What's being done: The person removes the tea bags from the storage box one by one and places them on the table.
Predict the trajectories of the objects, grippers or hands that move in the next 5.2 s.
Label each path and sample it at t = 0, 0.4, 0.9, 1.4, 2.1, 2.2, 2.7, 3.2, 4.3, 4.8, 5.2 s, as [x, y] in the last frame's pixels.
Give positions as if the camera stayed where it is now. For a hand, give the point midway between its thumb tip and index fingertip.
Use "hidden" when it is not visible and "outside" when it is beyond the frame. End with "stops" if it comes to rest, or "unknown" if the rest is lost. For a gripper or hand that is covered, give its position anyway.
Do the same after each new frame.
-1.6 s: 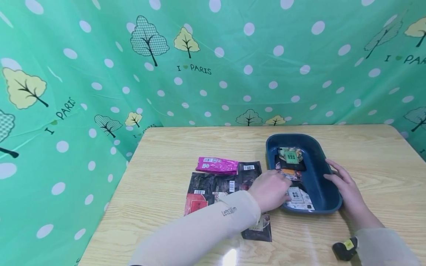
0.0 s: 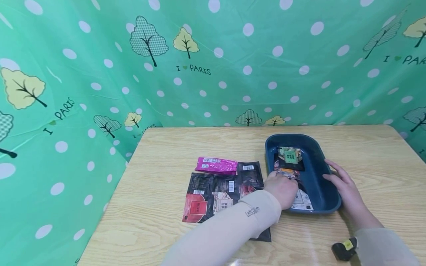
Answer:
white and black tea bag: [300, 197] [301, 197] [301, 195] [305, 194] [306, 184] [303, 183] [282, 181] [262, 193] [235, 218] [227, 218] [227, 219]
left hand: [291, 193] [293, 190] [298, 189] [300, 191] [297, 180] [294, 178] [274, 175] [254, 182] [229, 207] [221, 209] [220, 210]

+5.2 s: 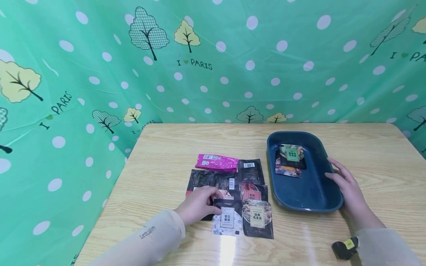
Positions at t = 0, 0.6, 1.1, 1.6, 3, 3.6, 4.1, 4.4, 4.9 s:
white and black tea bag: [228, 217] [227, 219] [226, 219] [219, 214] stops
left hand: [221, 208] [221, 209] [220, 210] [221, 207] [252, 187] [279, 175] [290, 180] [295, 181] [301, 177]

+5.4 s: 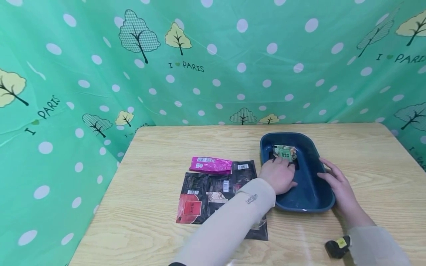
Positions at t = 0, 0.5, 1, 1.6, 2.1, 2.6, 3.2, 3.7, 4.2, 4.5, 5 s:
black tea bag with green label: [285, 155] [285, 155] [286, 162] [284, 162] [284, 162] [287, 165] [296, 166] [297, 163] [292, 155] [284, 158] [252, 165]
left hand: [294, 175] [293, 173] [288, 177] [286, 175] [288, 176] [286, 176] [289, 169] [292, 162] [286, 148] [279, 143] [250, 150]

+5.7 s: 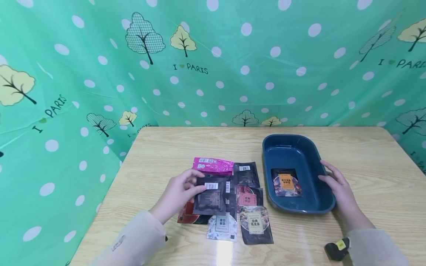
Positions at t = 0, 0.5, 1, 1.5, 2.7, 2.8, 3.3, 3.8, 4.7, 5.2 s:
black tea bag with green label: [210, 195] [196, 213] [193, 218] [194, 216] stops
left hand: [203, 184] [188, 201] [186, 206] [186, 208] [190, 194] [193, 193] [208, 180] [230, 173] [282, 181] [288, 182]

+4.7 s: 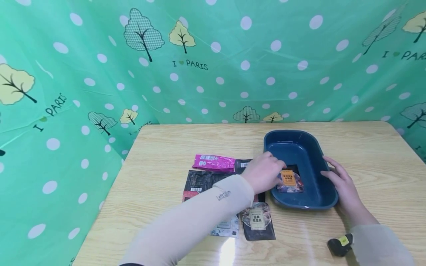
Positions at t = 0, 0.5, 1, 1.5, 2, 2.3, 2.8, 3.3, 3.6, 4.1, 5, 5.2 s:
black tea bag with orange label: [288, 179] [288, 179] [288, 179] [293, 179] [295, 181] [294, 183] [296, 181] [296, 177] [297, 173] [293, 170] [275, 175] [271, 177]
left hand: [284, 177] [290, 179] [287, 176] [286, 176] [288, 174] [291, 175] [296, 173] [299, 167] [299, 163] [291, 158] [271, 163] [267, 165]

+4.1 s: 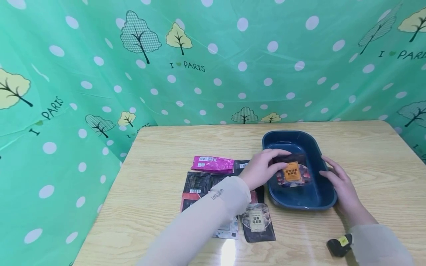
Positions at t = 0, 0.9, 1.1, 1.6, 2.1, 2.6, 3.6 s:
black tea bag with orange label: [292, 171] [274, 176] [270, 178] [263, 188] [257, 200] [255, 209] [254, 222]
left hand: [289, 159] [269, 164] [266, 166] [259, 175] [253, 186] [253, 196] [252, 212]

